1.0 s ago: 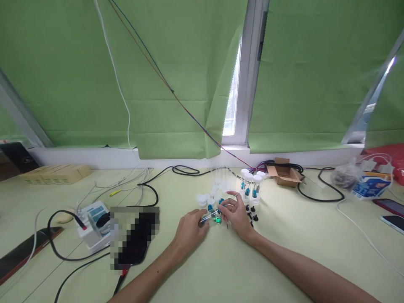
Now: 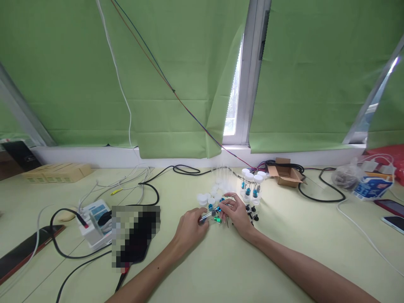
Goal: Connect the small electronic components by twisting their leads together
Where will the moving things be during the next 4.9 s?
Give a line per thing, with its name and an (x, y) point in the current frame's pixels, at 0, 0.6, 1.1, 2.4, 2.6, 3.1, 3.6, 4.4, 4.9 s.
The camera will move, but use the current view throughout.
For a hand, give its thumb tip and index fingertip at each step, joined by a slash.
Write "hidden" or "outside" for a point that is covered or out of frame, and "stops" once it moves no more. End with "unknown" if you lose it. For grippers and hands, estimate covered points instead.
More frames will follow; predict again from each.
blue component with metal leads: (218, 210) (212, 213) (211, 213) (206, 218) (205, 219) (205, 218) (206, 215) (201, 220) (201, 220)
left hand: (203, 221)/(205, 223) (202, 222)/(206, 223) (204, 221)/(206, 222) (203, 223)/(206, 224) (203, 224)/(206, 225) (204, 224)/(206, 225) (204, 220)/(206, 222) (203, 222)/(209, 214) (202, 221)/(208, 216)
right hand: (220, 204)/(225, 197) (221, 202)/(223, 205) (223, 204)/(222, 207) (219, 204)/(223, 213) (219, 204)/(222, 213) (219, 205)/(221, 213) (222, 202)/(225, 208) (217, 209)/(222, 215) (215, 212)/(221, 220)

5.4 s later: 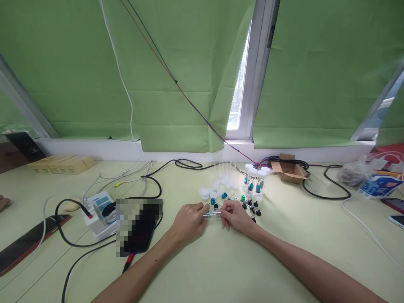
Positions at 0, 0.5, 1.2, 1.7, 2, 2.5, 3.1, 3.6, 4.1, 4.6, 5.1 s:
clear plastic vial: (210, 215) (204, 205) (191, 199) (192, 200) (192, 200) (195, 200) (200, 204) (205, 205) (209, 208) stops
blue component with metal leads: (201, 211) (200, 208) (196, 206) (194, 204) (194, 205) (196, 206) (197, 208) hidden hidden hidden hidden
left hand: (202, 217)/(208, 214) (206, 207)/(207, 202) (201, 196)/(198, 196) (202, 197)/(196, 192) (203, 198)/(197, 194) (204, 200)/(201, 198) (203, 206)/(206, 201) (203, 210)/(209, 205) (202, 214)/(210, 208) stops
right hand: (216, 212)/(222, 217) (223, 201)/(223, 211) (222, 210)/(217, 208) (218, 214)/(216, 216) (218, 213)/(217, 217) (220, 212)/(217, 218) (220, 210)/(217, 214) (225, 206)/(222, 210) (224, 208)/(217, 208) (221, 213)/(213, 210) (222, 214)/(213, 207)

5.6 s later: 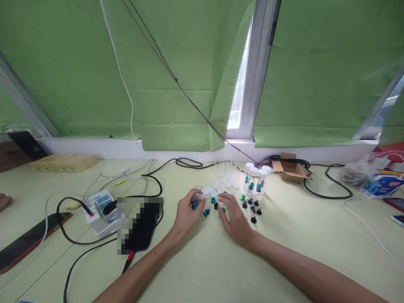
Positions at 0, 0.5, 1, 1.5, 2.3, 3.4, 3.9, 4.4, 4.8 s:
clear plastic vial: (196, 200) (201, 203) (215, 216) (223, 204) (218, 205) (214, 208) (214, 213) stops
white vial cap: hidden hidden hidden (206, 193) (206, 195) (200, 197) (199, 200) (199, 201) hidden
blue component with metal leads: (195, 203) (200, 207) (215, 217) (223, 206) (221, 208) (218, 212) (217, 216) stops
left hand: (204, 198)/(203, 196) (209, 202)/(208, 196) (222, 231)/(224, 201) (208, 201)/(213, 191) (206, 201)/(214, 200) (199, 189)/(205, 195) (206, 197)/(209, 198) (203, 198)/(208, 196) (202, 199)/(208, 197)
right hand: (222, 209)/(217, 201) (214, 217)/(210, 207) (213, 225)/(209, 213) (219, 210)/(219, 197) (217, 211)/(216, 200) (215, 216)/(212, 205) (214, 220)/(210, 209) (214, 222)/(210, 210) (213, 223)/(210, 212)

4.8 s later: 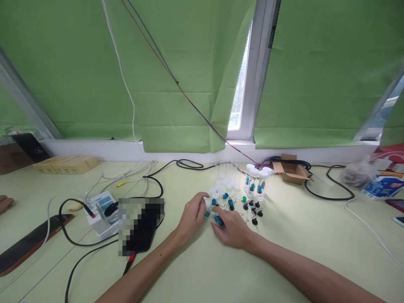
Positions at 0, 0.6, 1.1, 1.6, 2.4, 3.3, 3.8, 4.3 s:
clear plastic vial: (215, 217) (215, 217) (215, 216) (217, 214) (219, 218) (274, 189) (275, 185) (273, 188)
white vial cap: hidden hidden hidden (200, 202) (206, 209) (275, 176) (276, 174) (274, 177)
blue component with metal leads: (218, 220) (218, 220) (219, 218) (220, 217) (223, 220) (272, 194) hidden hidden
left hand: (203, 201)/(209, 198) (202, 204)/(211, 201) (203, 202)/(209, 201) (212, 200)/(208, 199) (215, 207)/(215, 205) (213, 217)/(216, 206) (214, 217)/(219, 207) (217, 218)/(222, 209)
right hand: (215, 225)/(211, 214) (215, 225)/(211, 212) (215, 222)/(211, 210) (214, 220)/(212, 209) (215, 221)/(212, 211) (264, 186)/(271, 190) (265, 183)/(272, 186) (262, 186)/(270, 188)

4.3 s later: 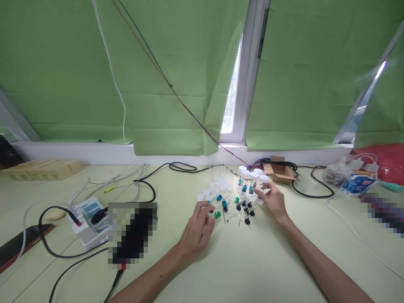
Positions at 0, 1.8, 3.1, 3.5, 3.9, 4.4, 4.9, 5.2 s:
clear plastic vial: hidden hidden (203, 201) (188, 197) (187, 197) (191, 199) (191, 198) (193, 195)
left hand: (211, 220)/(216, 211) (214, 220)/(218, 218) (207, 208)/(204, 202) (198, 201)/(194, 202) (197, 200)/(193, 199) (196, 205)/(194, 204) (199, 199)/(192, 197) (192, 199)/(190, 199)

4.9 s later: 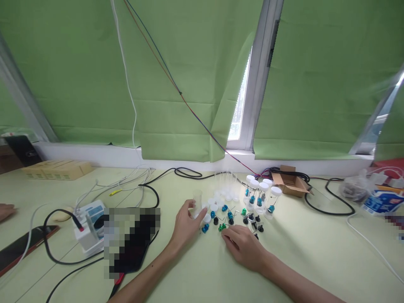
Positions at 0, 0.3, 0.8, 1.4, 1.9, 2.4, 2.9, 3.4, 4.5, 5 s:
blue component with metal leads: (205, 228) (205, 228) (206, 228) (209, 226) (210, 227) (210, 221) (203, 210) (194, 216) (214, 227) (215, 228)
left hand: (204, 208)/(197, 205) (198, 209)/(195, 208) (208, 228)/(212, 225) (210, 228)/(213, 227) (211, 229)/(213, 230) (212, 223)/(215, 223) (206, 213)/(204, 209) (203, 210)/(203, 212) (221, 229)/(221, 228) (220, 230)/(221, 230)
right hand: (226, 236)/(223, 241) (229, 230)/(225, 232) (230, 229)/(223, 222) (227, 231)/(218, 230) (226, 230)/(220, 231) (232, 223)/(226, 218) (233, 224)/(226, 220) (232, 226)/(225, 224) (235, 225)/(232, 227) (241, 217)/(241, 225)

